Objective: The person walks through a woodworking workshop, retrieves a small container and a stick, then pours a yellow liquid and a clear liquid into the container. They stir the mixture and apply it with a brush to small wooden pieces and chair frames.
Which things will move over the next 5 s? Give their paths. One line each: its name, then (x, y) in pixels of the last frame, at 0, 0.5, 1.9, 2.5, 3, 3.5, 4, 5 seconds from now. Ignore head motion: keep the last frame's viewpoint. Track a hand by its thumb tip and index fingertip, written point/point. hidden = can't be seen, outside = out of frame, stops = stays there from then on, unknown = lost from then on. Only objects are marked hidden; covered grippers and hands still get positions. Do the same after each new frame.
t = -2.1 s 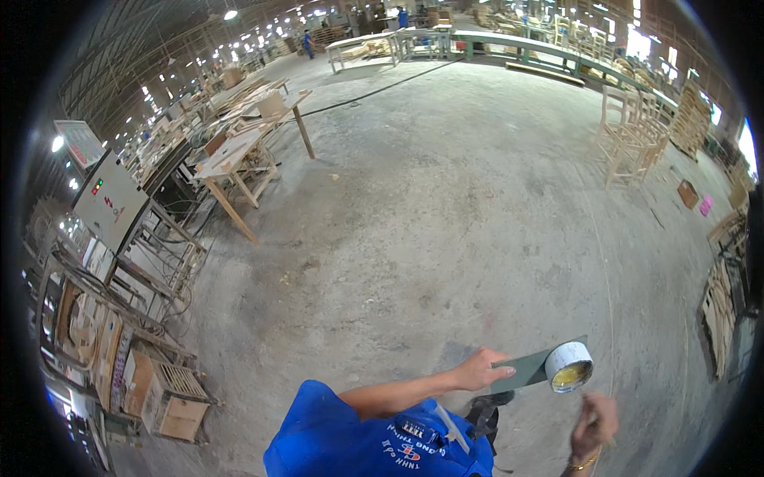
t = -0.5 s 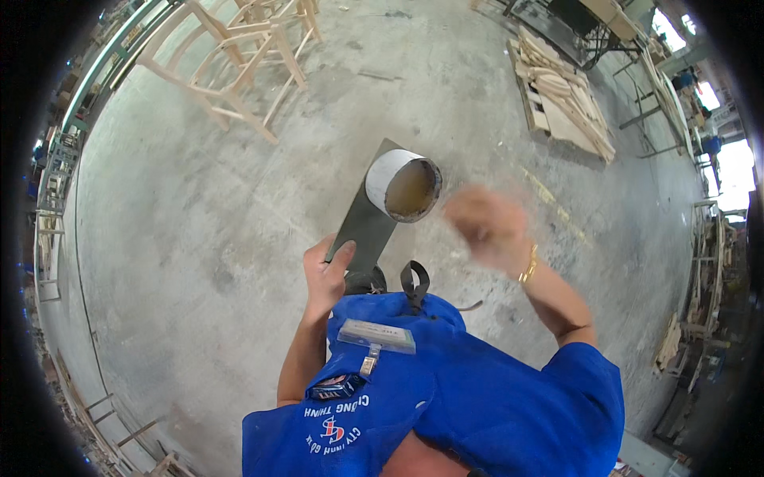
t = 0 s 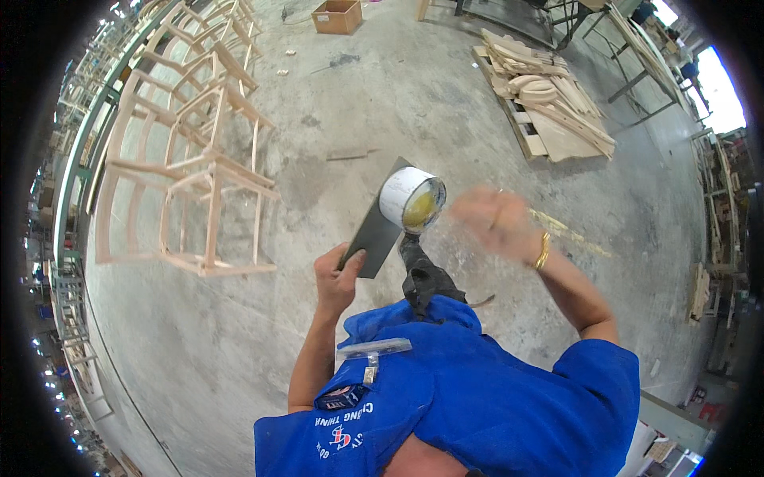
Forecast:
white glue cup on flat green handle: (401, 209) (381, 36) outside outside outside outside outside outside
thin wooden stirring stick: (472, 215) (424, 13) outside outside outside outside outside outside
left hand: (360, 250)/(360, 260) (354, 54)/(355, 62) outside outside outside outside outside outside
right hand: (464, 221)/(451, 216) (419, 21)/(411, 18) outside outside outside outside outside outside

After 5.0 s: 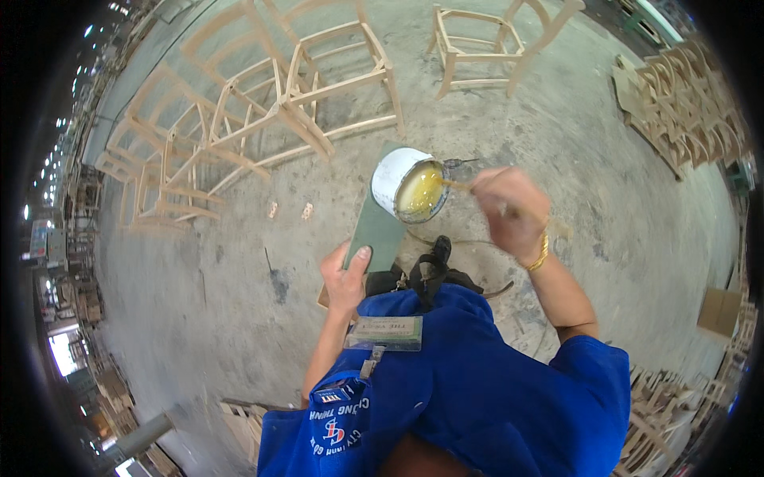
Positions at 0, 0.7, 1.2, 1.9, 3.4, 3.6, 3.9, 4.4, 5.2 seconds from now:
white glue cup on flat green handle: (400, 197) (378, 68) (434, 14) (555, 36) (417, 240) (446, 182) (457, 96) (456, 55) (463, 52)
thin wooden stirring stick: (489, 198) (417, 49) (502, 9) (573, 33) (328, 239) (401, 199) (463, 90) (490, 50) (481, 43)
left hand: (361, 247)/(364, 243) (342, 100)/(345, 110) (395, 22)/(393, 30) (519, 15)/(519, 19) (431, 176)/(430, 178) (445, 129)/(443, 132) (425, 67)/(421, 73) (416, 39)/(420, 44) (426, 44)/(428, 51)
right hand: (475, 208)/(467, 196) (420, 50)/(413, 51) (481, 8)/(476, 7) (571, 30)/(573, 26) (354, 249)/(363, 248) (403, 199)/(415, 196) (457, 89)/(461, 81) (477, 46)/(479, 43) (478, 39)/(479, 38)

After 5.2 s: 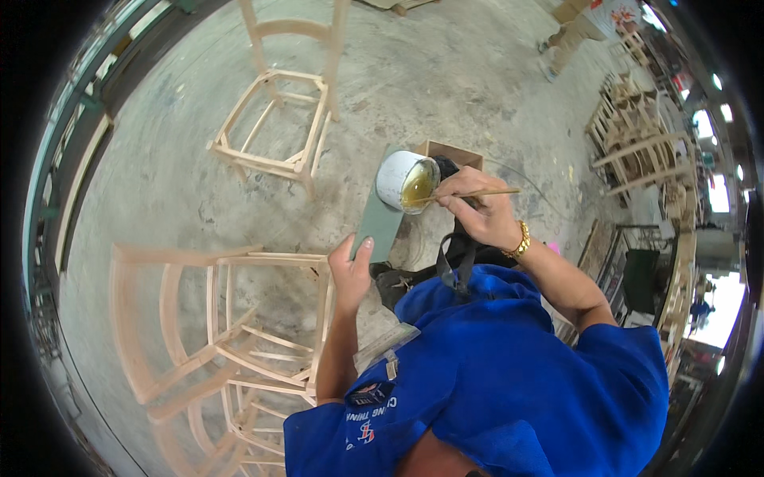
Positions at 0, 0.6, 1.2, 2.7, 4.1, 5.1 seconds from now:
white glue cup on flat green handle: (399, 193) (405, 121) (391, 56) (296, 50) (277, 9) outside
thin wooden stirring stick: (466, 194) (477, 82) (448, 13) (341, 11) outside outside
left hand: (367, 235)/(368, 233) (404, 172)/(401, 174) (403, 94)/(398, 99) (289, 80)/(290, 85) (242, 32)/(245, 39) (315, 6)/(318, 8)
right hand: (452, 190)/(448, 186) (479, 99)/(470, 96) (440, 27)/(438, 23) (331, 14)/(328, 10) outside outside

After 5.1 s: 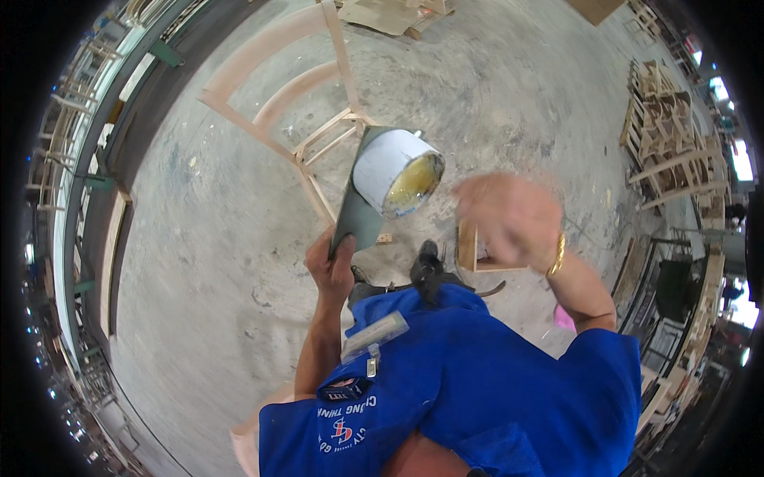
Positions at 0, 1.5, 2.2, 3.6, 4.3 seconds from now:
white glue cup on flat green handle: (387, 181) (395, 243) (389, 243) (374, 249) (372, 245)
thin wooden stirring stick: (483, 200) (487, 258) (470, 267) (464, 272) (457, 290)
left hand: (344, 234)/(348, 230) (360, 298)/(359, 288) (360, 293)/(359, 292) (340, 299)/(339, 303) (335, 299)/(338, 294)
right hand: (471, 209)/(460, 207) (481, 249)/(475, 247) (457, 258)/(456, 253) (444, 261)/(441, 256) (440, 294)/(428, 296)

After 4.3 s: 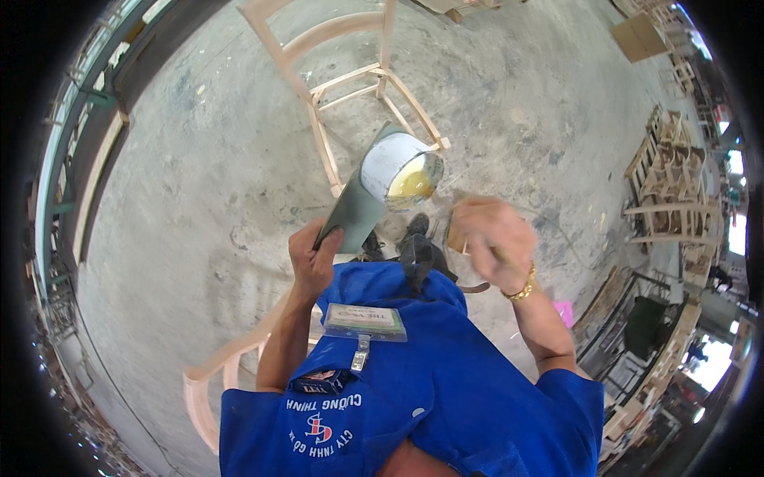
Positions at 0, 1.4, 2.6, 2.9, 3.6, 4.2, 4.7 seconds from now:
white glue cup on flat green handle: (390, 180) (404, 170) (405, 165) (400, 159) (402, 157) (413, 161) (412, 160)
thin wooden stirring stick: (483, 235) (492, 198) (499, 194) (498, 188) (502, 187) (484, 220) (492, 213)
left hand: (336, 229)/(339, 226) (353, 225)/(355, 214) (350, 226)/(351, 217) (350, 223)/(351, 213) (352, 220)/(351, 212) (349, 220)/(348, 206) (349, 221)/(350, 213)
right hand: (462, 238)/(453, 234) (501, 207)/(482, 209) (498, 199)/(484, 201) (497, 199)/(483, 203) (508, 189)/(488, 185) (507, 187)/(488, 184) (507, 197)/(487, 188)

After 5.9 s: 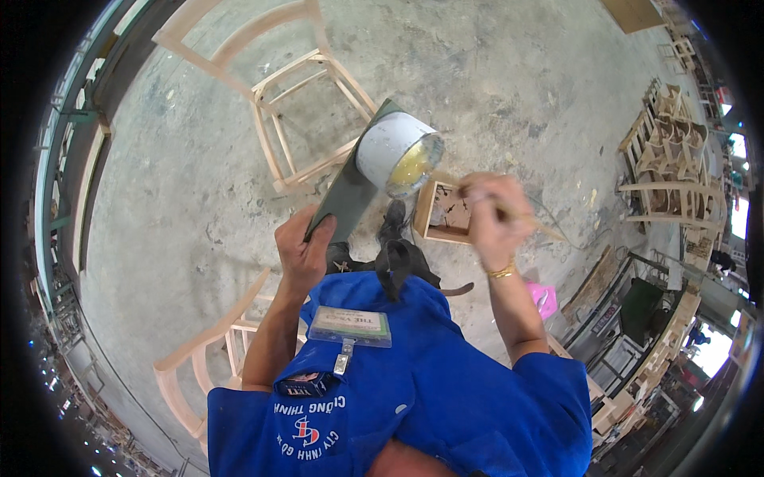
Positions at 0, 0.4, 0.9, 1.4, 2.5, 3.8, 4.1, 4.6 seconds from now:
white glue cup on flat green handle: (387, 162) (415, 159) (409, 139) (407, 142) (436, 156) (391, 177) (383, 195) (382, 195)
thin wooden stirring stick: (499, 205) (513, 197) (504, 202) (498, 199) (515, 178) (409, 176) (400, 187) (401, 181)
left hand: (329, 217)/(329, 213) (363, 209)/(360, 210) (350, 179)/(350, 176) (349, 181)/(350, 178) (395, 193)/(395, 189) (375, 192)/(376, 173) (367, 203)/(365, 192) (369, 202)/(370, 197)
right hand: (473, 189)/(471, 187) (486, 186)/(484, 183) (486, 185)/(484, 183) (477, 181)/(477, 177) (496, 172)/(497, 166) (404, 174)/(403, 172) (398, 189)/(396, 187) (397, 185)/(396, 183)

